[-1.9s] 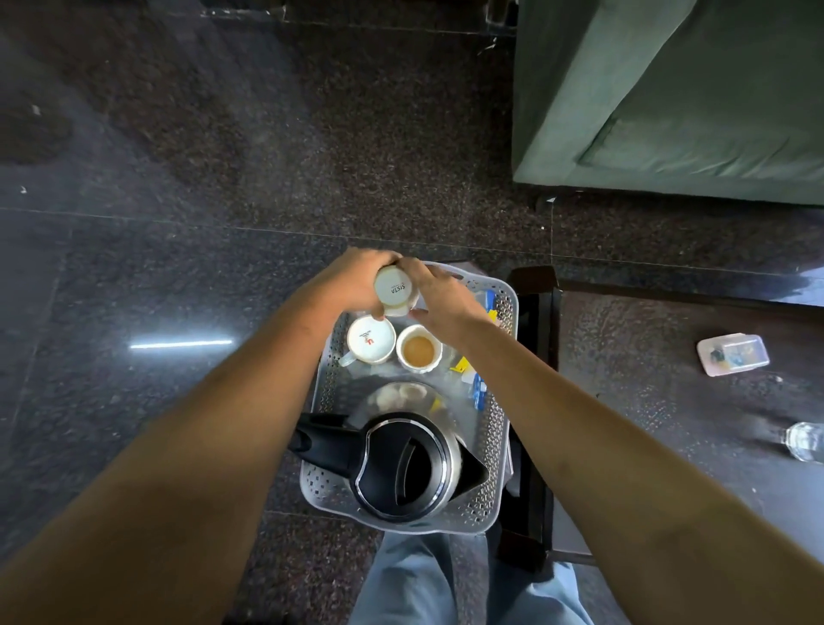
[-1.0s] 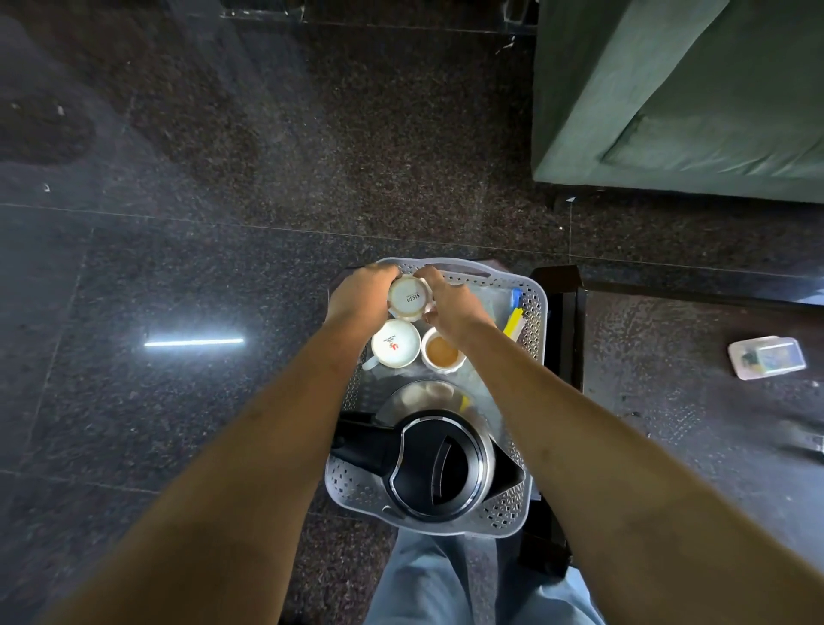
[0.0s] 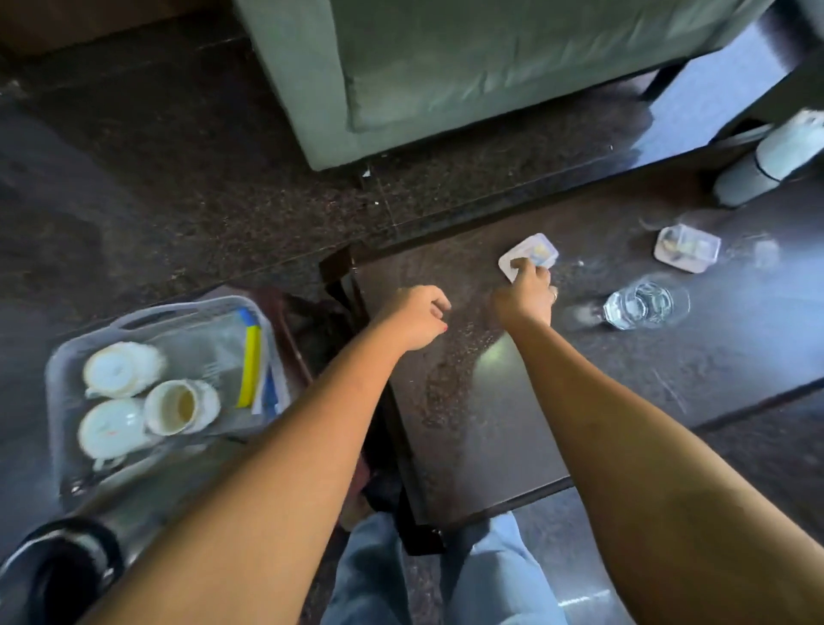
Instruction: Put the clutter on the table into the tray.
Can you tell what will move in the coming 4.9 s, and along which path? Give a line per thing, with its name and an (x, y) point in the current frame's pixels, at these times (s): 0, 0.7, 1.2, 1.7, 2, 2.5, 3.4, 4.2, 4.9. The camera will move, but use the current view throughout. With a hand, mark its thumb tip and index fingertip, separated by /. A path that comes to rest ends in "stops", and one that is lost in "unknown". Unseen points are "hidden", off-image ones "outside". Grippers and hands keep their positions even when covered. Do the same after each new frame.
small pink-lidded plastic box: (529, 255) (443, 245) (228, 289) (182, 349) (163, 349) (179, 350) stops
small pink-lidded plastic box: (686, 247) (686, 247) (686, 247) (686, 247) (686, 247) (686, 247) (686, 247) (686, 247) (674, 207)
left hand: (446, 325)/(449, 311) (446, 248)/(439, 248) (234, 297)/(232, 287) (202, 365)/(199, 351) (196, 379)/(191, 367) (225, 360)/(195, 350) (239, 349)/(209, 326) (662, 243)/(670, 224) (617, 239)/(624, 225)
right hand: (506, 290)/(516, 263) (444, 272)/(450, 217) (230, 320)/(211, 237) (190, 366)/(166, 317) (175, 359)/(165, 327) (181, 325)/(216, 334) (232, 288)/(254, 309) (746, 239)/(745, 226) (668, 214)/(686, 201)

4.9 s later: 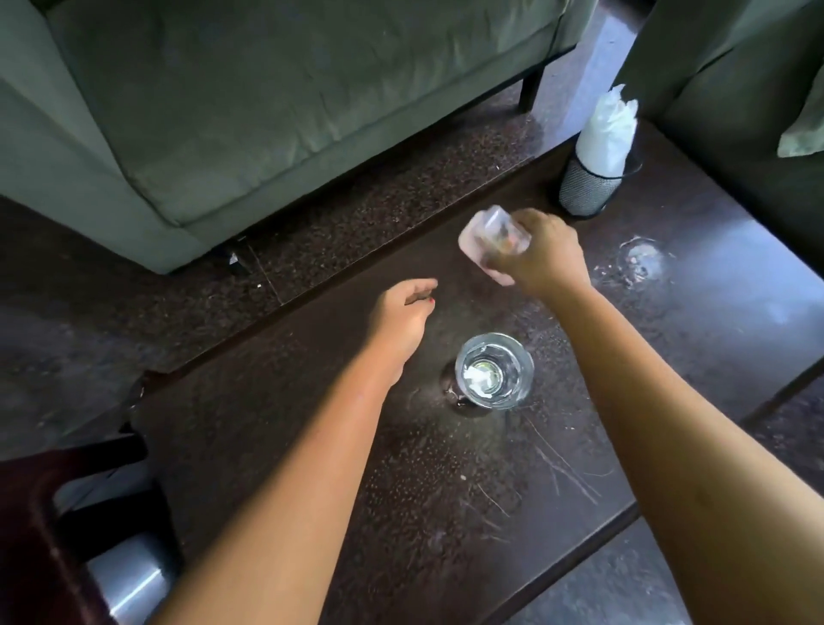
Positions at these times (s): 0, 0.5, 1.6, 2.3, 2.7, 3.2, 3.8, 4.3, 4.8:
small pink-lidded plastic box: (493, 241) (103, 372) outside outside outside outside outside outside outside
left hand: (428, 299)/(437, 278) (63, 378)/(74, 352) outside outside outside outside outside outside outside
right hand: (480, 254)/(505, 230) (101, 321)/(90, 380) outside outside outside outside outside outside outside

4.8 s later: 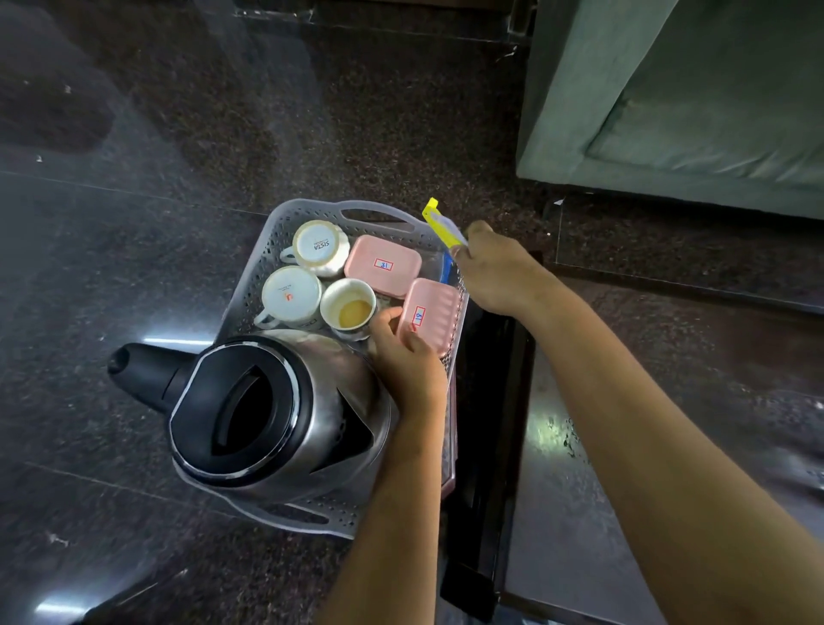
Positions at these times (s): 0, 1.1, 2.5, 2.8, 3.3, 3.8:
small pink-lidded plastic box: (430, 316) (426, 300) (433, 291) stops
yellow and white stick sachets: (443, 225) (402, 259) (398, 360) (404, 376) (404, 362) (405, 354)
left hand: (401, 336)/(397, 313) (428, 305)/(421, 273) (438, 405)/(419, 372) (447, 409)/(413, 382) (457, 413)/(428, 373) (444, 391)/(421, 367)
right hand: (456, 248)/(464, 253) (438, 265)/(425, 250) (405, 361)/(405, 326) (424, 346)/(416, 322) (420, 378)/(414, 345) (437, 344)/(421, 336)

